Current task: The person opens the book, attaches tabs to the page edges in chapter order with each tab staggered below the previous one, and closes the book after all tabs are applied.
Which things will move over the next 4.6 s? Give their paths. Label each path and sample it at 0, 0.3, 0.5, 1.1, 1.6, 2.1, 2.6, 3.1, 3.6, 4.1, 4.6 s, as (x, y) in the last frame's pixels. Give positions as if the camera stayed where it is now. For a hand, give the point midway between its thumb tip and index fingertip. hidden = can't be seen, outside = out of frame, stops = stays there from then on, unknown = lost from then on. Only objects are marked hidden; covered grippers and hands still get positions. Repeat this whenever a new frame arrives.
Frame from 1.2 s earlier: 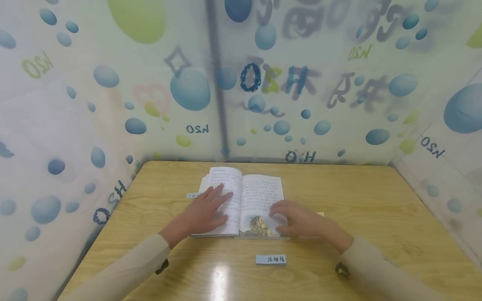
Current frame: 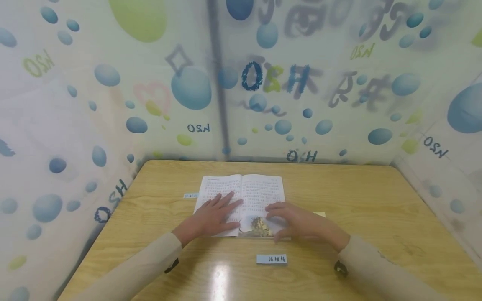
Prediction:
left hand: (236, 212) (237, 212) (243, 217) (249, 222) (249, 221) (248, 220) (247, 218) (242, 216) (234, 212) (218, 201) (204, 200)
right hand: (267, 231) (266, 229) (266, 228) (268, 218) (265, 215) (271, 214) (285, 207) (283, 216) (279, 217) stops

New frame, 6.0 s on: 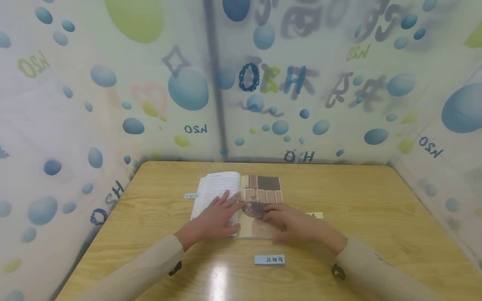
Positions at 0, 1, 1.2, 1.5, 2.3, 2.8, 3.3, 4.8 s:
right hand: (264, 231) (267, 229) (270, 227) (270, 227) (268, 221) (278, 210) stops

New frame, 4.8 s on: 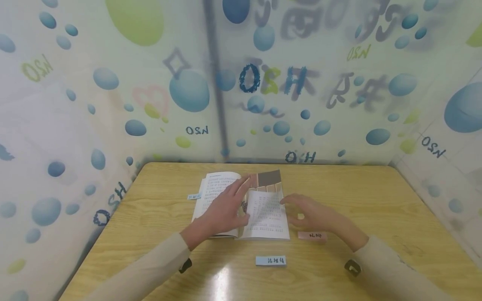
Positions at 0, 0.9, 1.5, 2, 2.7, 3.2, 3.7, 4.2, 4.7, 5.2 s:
left hand: (247, 196) (245, 197) (244, 198) (245, 204) (247, 221) (249, 222) (257, 223) (254, 221) (249, 218) (240, 210)
right hand: (280, 212) (279, 212) (279, 213) (279, 213) (272, 225) (270, 230) (271, 224) (281, 211) (286, 211) (287, 212)

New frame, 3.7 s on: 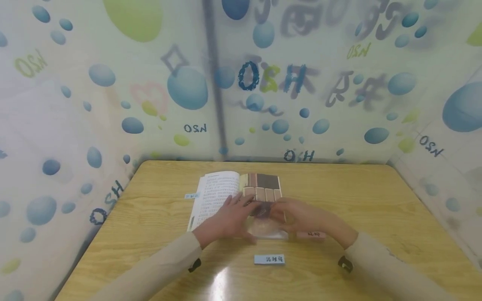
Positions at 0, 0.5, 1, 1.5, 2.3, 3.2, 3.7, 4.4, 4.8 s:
left hand: (255, 222) (252, 220) (248, 217) (239, 209) (209, 193) (228, 204) (239, 206) (235, 206) (238, 212)
right hand: (270, 223) (280, 210) (285, 210) (286, 211) (284, 211) (270, 223) unknown

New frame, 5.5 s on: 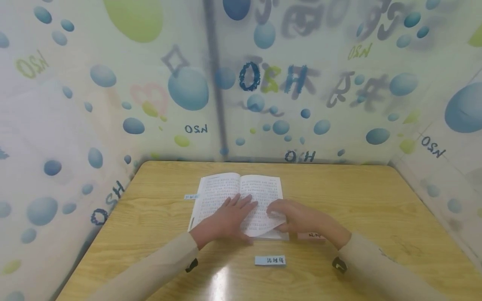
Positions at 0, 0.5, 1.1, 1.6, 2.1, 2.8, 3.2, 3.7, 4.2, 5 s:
right hand: (268, 221) (273, 221) (278, 214) (281, 215) (281, 216) (281, 217) (281, 218) (277, 222) (261, 227) (257, 233)

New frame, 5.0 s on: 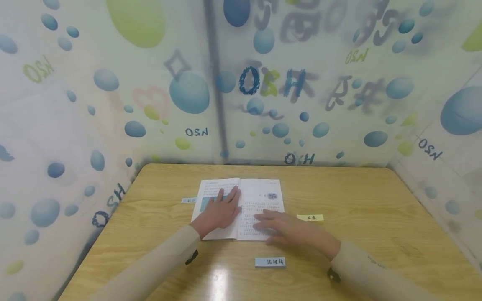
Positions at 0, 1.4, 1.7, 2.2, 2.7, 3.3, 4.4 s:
left hand: (236, 200) (237, 191) (236, 198) (236, 209) (235, 219) stops
right hand: (257, 235) (257, 235) (257, 235) (257, 235) (257, 234) (257, 234) (278, 219)

